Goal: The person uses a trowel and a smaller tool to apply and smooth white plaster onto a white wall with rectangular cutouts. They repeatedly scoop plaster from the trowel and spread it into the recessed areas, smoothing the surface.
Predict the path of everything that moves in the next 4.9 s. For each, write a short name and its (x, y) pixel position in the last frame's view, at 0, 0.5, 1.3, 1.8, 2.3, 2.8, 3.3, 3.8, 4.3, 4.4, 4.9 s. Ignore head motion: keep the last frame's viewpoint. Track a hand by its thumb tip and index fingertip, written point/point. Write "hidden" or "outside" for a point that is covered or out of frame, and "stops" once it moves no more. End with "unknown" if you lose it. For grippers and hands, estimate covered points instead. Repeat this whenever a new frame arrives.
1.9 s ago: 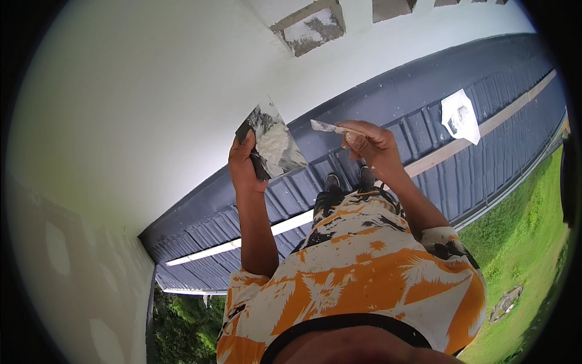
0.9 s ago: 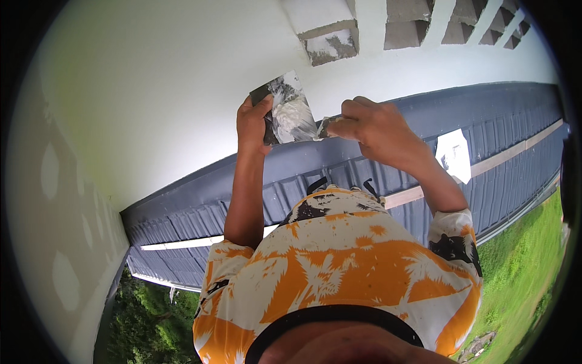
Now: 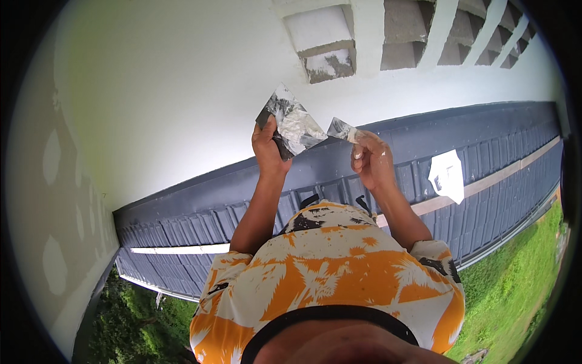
wide metal trowel with black grip: (290, 124) (266, 117) (270, 143) (271, 138) (165, 43) (149, 32) (146, 21) (144, 20) (136, 26) (134, 25) (132, 29)
small narrow putty knife: (346, 132) (347, 119) (308, 150) (298, 146) (320, 72) (325, 76) (332, 75) (330, 68) (337, 91) (335, 100) (327, 69)
left hand: (269, 117)/(270, 108) (244, 108)/(245, 104) (259, 131)/(261, 127) (258, 122)/(258, 118) (157, 15)/(168, 10) outside outside outside outside outside outside
right hand: (364, 133)/(352, 130) (359, 134)/(351, 120) (327, 158)/(312, 148) (318, 151)/(302, 143) (327, 83)/(322, 71) (334, 89)/(326, 77) (337, 88)/(329, 75) (340, 82)/(330, 68) (342, 108)/(335, 94) (342, 113)/(335, 100) (335, 84)/(326, 71)

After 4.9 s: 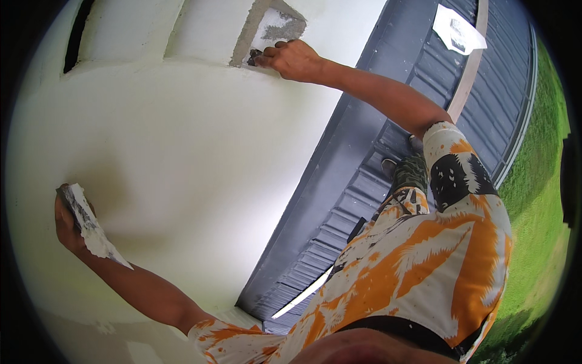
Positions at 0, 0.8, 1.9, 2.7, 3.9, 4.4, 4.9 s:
wide metal trowel with black grip: (89, 226) (84, 234) (77, 239) (76, 251) (75, 259) stops
small narrow putty knife: (257, 59) (256, 59) (246, 57) (249, 59) (243, 63) (242, 64) (238, 60)
left hand: (60, 206)/(68, 185) (55, 213)/(63, 189) (53, 219)/(61, 193) (52, 227)/(62, 217) (54, 235)/(62, 230) stops
right hand: (280, 61)/(259, 61) (275, 58)/(256, 58) (247, 62)/(260, 64) (263, 57)/(253, 58) (260, 64)/(249, 62) (262, 63)/(252, 63) (253, 59)/(242, 60)

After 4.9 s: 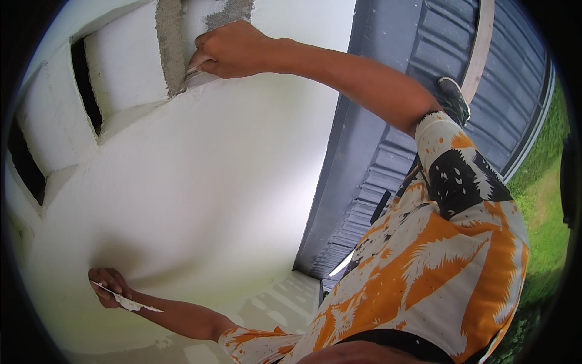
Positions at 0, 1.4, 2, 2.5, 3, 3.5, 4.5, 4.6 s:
wide metal trowel with black grip: (122, 299) (125, 301) (125, 301) (125, 299) (124, 299) (127, 298) (132, 283) (133, 276)
small narrow putty knife: (193, 71) (225, 69) (225, 67) (215, 67) (216, 63) (203, 58) (260, 64) (249, 56)
left hand: (100, 290)/(103, 283) (104, 294)/(106, 285) (105, 295)/(107, 287) (106, 294)/(107, 284) (103, 293)/(106, 283) (105, 293)/(107, 283) (103, 280)/(102, 256) (101, 277)/(99, 252)
right hand: (207, 63)/(199, 68) (234, 59)/(222, 64) (235, 60)/(225, 62) (226, 60)/(216, 65) (229, 55)/(221, 60) (225, 56)/(208, 60) (279, 62)/(253, 69) (279, 57)/(250, 63)

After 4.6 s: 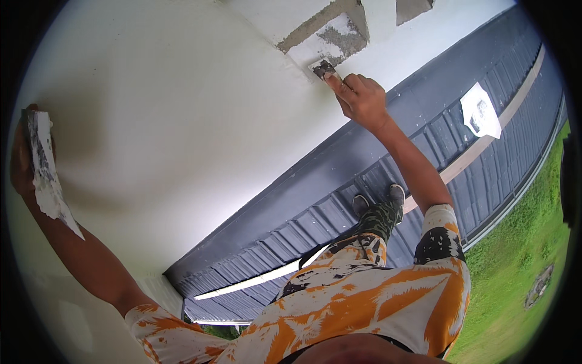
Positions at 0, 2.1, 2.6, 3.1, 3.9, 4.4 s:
wide metal trowel with black grip: (46, 170) hidden hidden (61, 143) (32, 162) (33, 167)
small narrow putty knife: (326, 72) (327, 50) (321, 43) (350, 73) (318, 46) (303, 48)
right hand: (340, 91)/(326, 77) (347, 64)/(329, 52) (343, 58)/(324, 45) (365, 87)/(348, 73) (334, 61)/(317, 48) (322, 60)/(307, 50)

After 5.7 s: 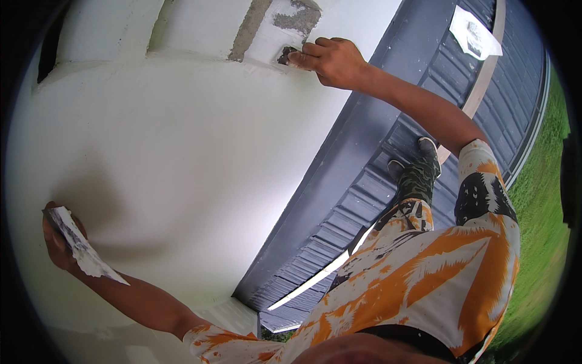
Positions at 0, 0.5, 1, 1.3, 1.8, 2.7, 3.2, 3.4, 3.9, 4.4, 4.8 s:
wide metal trowel with black grip: (80, 245) (83, 242) (85, 229) (89, 216) (105, 198) (275, 145) (274, 147) (264, 155) (254, 149) (262, 148) (270, 157)
small narrow putty knife: (290, 57) (317, 62) (284, 24) (307, 57) (318, 56) (331, 109) (307, 152) (304, 151) (266, 144) (313, 103) (325, 137)
left hand: (47, 223)/(52, 203) (52, 235)/(51, 204) (55, 220)/(52, 194) (62, 208)/(58, 181) (74, 194)/(73, 171) (242, 144)/(244, 130) (235, 147)/(236, 133) (231, 151)/(231, 138) (229, 169)/(229, 151) (238, 169)/(235, 155) (242, 170)/(240, 161)
right hand: (310, 57)/(288, 55) (337, 62)/(315, 58) (312, 33)/(287, 24) (337, 56)/(311, 52) (339, 60)/(319, 47) (362, 108)/(340, 107) (343, 136)/(316, 155) (340, 130)/(313, 150) (300, 139)/(253, 149) (323, 84)/(313, 93) (362, 114)/(316, 138)

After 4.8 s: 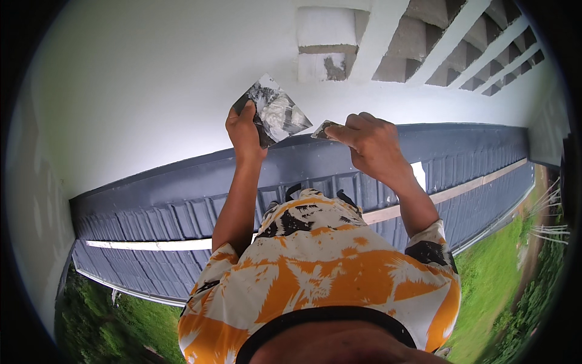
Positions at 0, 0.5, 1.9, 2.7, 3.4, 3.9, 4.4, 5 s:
wide metal trowel with black grip: (272, 112) (236, 143) (203, 194) (208, 196) (209, 193) (210, 189) (207, 190) (205, 191)
small narrow putty knife: (328, 131) (340, 74) (341, 65) (321, 86) (335, 58) (324, 84) (317, 87) (332, 85)
left hand: (251, 100)/(253, 95) (219, 137)/(221, 131) (191, 185)/(196, 181) (196, 187)/(202, 182) (199, 183)/(205, 179) (199, 180)/(206, 176) stops
right hand: (350, 139)/(328, 127) (347, 90)/(341, 75) (336, 78)/(340, 66) (328, 95)/(324, 82) (339, 73)/(334, 56) (323, 102)/(322, 85) (313, 100)/(317, 87) (329, 96)/(332, 83)

